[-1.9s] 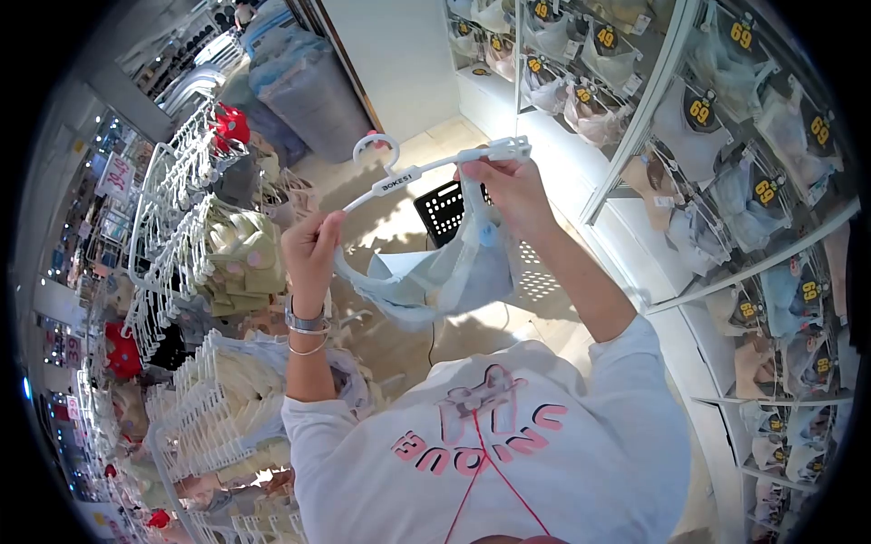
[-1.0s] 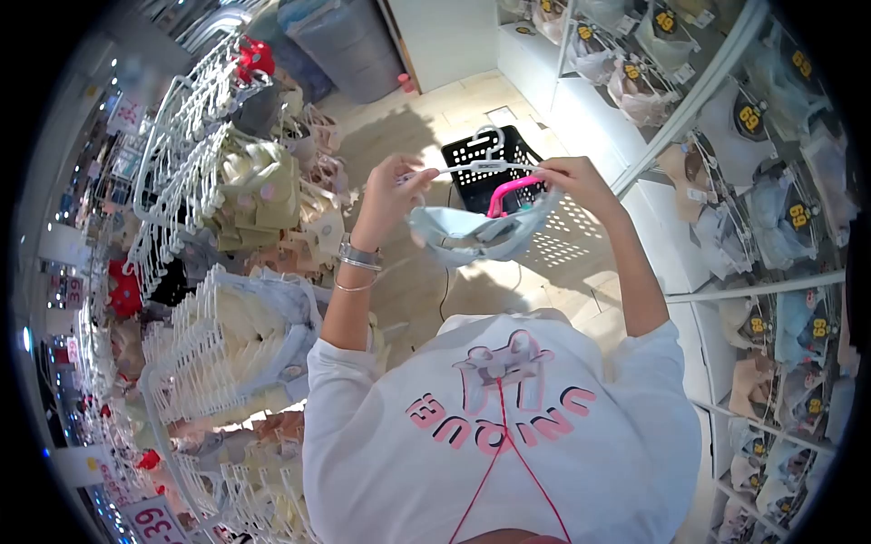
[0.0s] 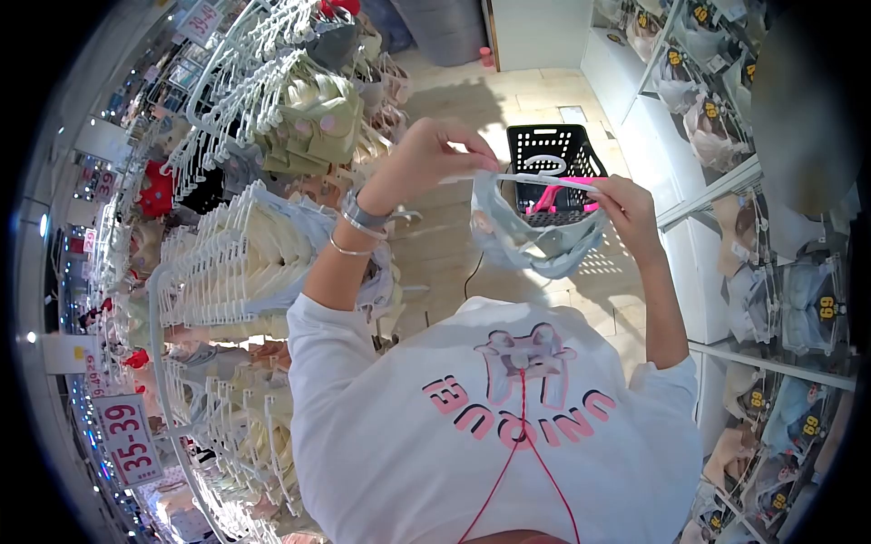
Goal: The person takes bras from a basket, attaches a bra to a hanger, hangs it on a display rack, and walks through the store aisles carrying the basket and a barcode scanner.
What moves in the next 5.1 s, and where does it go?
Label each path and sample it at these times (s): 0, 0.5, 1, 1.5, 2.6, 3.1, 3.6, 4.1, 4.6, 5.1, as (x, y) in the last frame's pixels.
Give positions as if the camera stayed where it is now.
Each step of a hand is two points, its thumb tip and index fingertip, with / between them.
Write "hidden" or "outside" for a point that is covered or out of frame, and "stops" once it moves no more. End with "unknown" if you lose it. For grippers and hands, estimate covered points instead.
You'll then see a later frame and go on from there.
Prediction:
light blue bra on white hanger: (538, 238) (530, 232) (533, 240) (536, 247) (533, 251) (535, 278) (540, 230) (551, 226) (580, 129) (602, 129)
left hand: (485, 166)/(492, 160) (481, 158)/(488, 155) (461, 174)/(468, 173) (472, 182)/(481, 164) (487, 227)/(495, 233) (495, 232)/(500, 232) (482, 202)/(486, 204) (472, 177)/(476, 171) (510, 146)/(566, 118) (567, 133)/(572, 107)
right hand: (594, 197)/(594, 186) (585, 191)/(584, 180) (589, 199)/(587, 186) (602, 196)/(602, 186) (563, 251)/(565, 243) (563, 254)/(566, 246) (587, 213)/(587, 208) (612, 186)/(610, 179) (717, 81)/(703, 83) (738, 100)/(727, 97)

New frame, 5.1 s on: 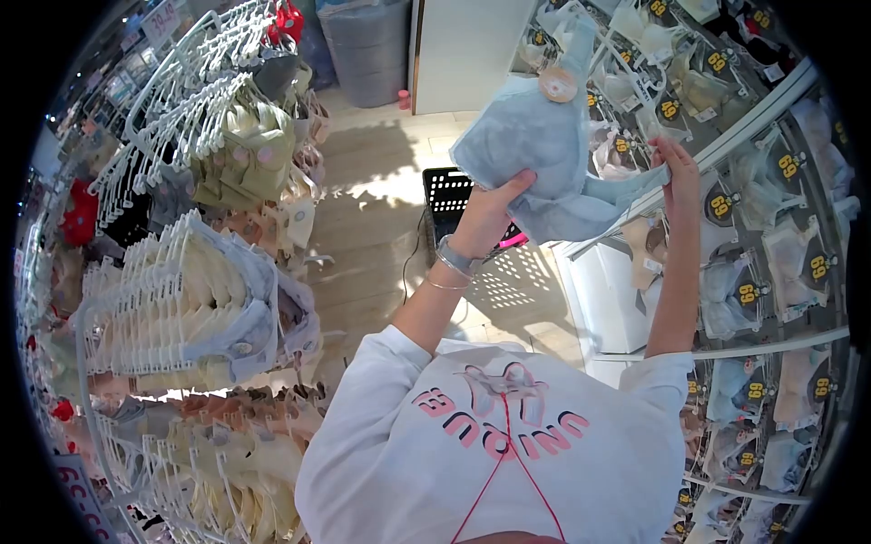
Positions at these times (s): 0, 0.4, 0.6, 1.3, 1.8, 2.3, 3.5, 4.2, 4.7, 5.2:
light blue bra on white hanger: (547, 170) (505, 178) (503, 174) (611, 205) (674, 263) (699, 281) (726, 366) (621, 308) (589, 318) (535, 300)
left hand: (526, 173)/(526, 151) (496, 172)/(494, 158) (492, 170)/(490, 156) (569, 237)/(583, 235) (655, 278)/(649, 286) (679, 306)/(682, 296) (717, 365)/(714, 368) (534, 330)/(530, 331) (416, 372)/(411, 378) (404, 314)/(402, 321)
right hand: (662, 141)/(652, 138) (648, 144)/(640, 142) (646, 148)/(637, 148) (724, 205)/(721, 197) (764, 293)/(759, 290) (765, 295)/(761, 294) (759, 400)/(757, 399) (662, 329)/(661, 324) (625, 338)/(624, 333) (557, 322)/(555, 321)

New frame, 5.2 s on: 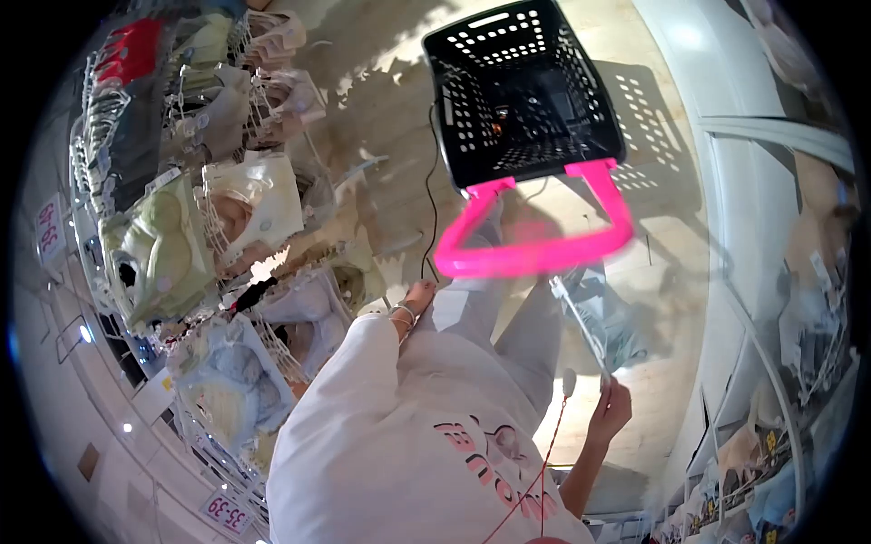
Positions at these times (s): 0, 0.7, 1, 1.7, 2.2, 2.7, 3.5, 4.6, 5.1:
light blue bra on white hanger: (599, 320) (537, 271) (538, 272) (533, 333) outside outside hidden hidden hidden
left hand: (432, 284)/(434, 287) (343, 203)/(338, 194) (366, 235)/(368, 231) (397, 233)/(397, 236) (623, 477)/(670, 438) outside unknown
right hand: (608, 384)/(609, 377) (535, 318)/(535, 313) (532, 308)/(531, 304) (557, 413)/(562, 406) outside unknown

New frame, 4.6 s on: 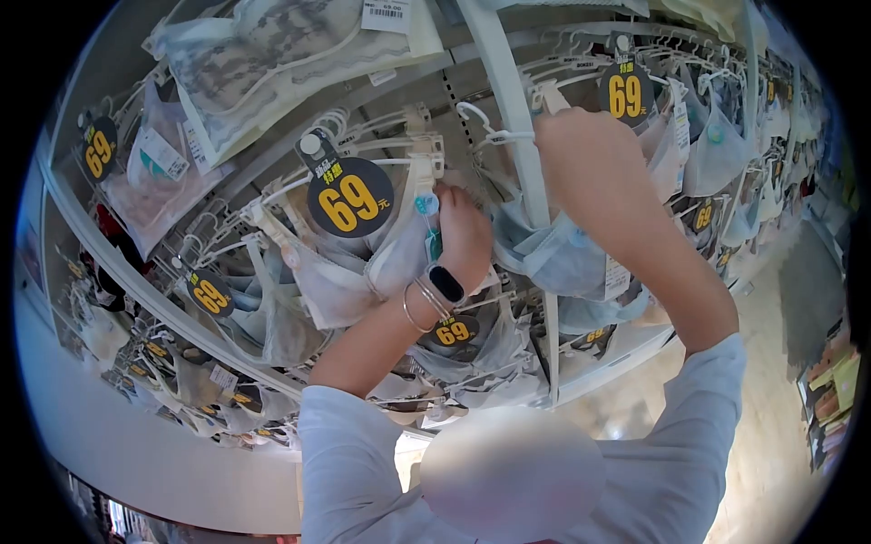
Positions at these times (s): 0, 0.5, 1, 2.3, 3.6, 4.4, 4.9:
light blue bra on white hanger: (565, 258) (578, 263) (564, 282) (497, 210) hidden hidden hidden
left hand: (469, 226)/(461, 214) (483, 224)/(469, 211) (479, 184)/(453, 177) (462, 238)/(449, 218) (433, 173)/(458, 153) (436, 163)/(481, 147) (535, 296)/(537, 259)
right hand: (557, 150)/(557, 147) (563, 144)/(565, 140) (568, 169)/(564, 159) (417, 104)/(422, 100) (394, 85)/(397, 70) (390, 113)/(390, 105) (440, 127)/(422, 102)

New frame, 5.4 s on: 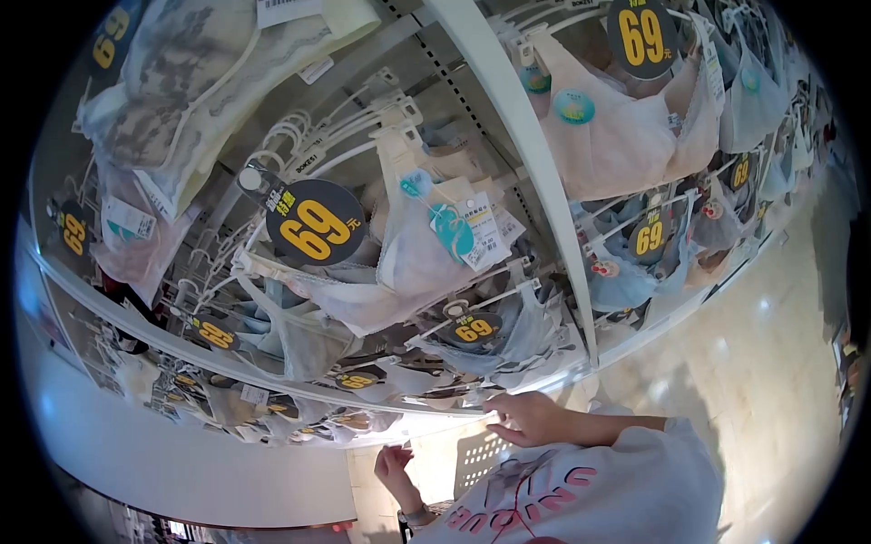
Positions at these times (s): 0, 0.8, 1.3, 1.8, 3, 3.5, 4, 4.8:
left hand: (385, 449)/(403, 449) outside outside outside unknown
right hand: (494, 430)/(486, 412) (466, 516)/(457, 504) outside outside unknown

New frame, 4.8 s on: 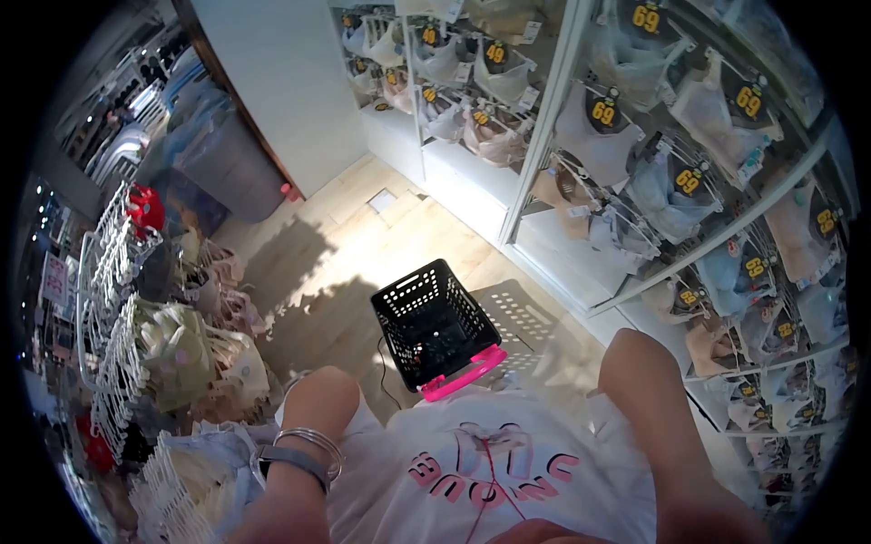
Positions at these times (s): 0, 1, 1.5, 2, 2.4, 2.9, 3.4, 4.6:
black basket with pink handle: (435, 329) (417, 310) (417, 305) (421, 310) (427, 315) stops
black corded barcode scanner: (416, 351) (416, 351) (416, 351) (416, 351) (434, 339) (456, 339) (504, 218) (521, 314)

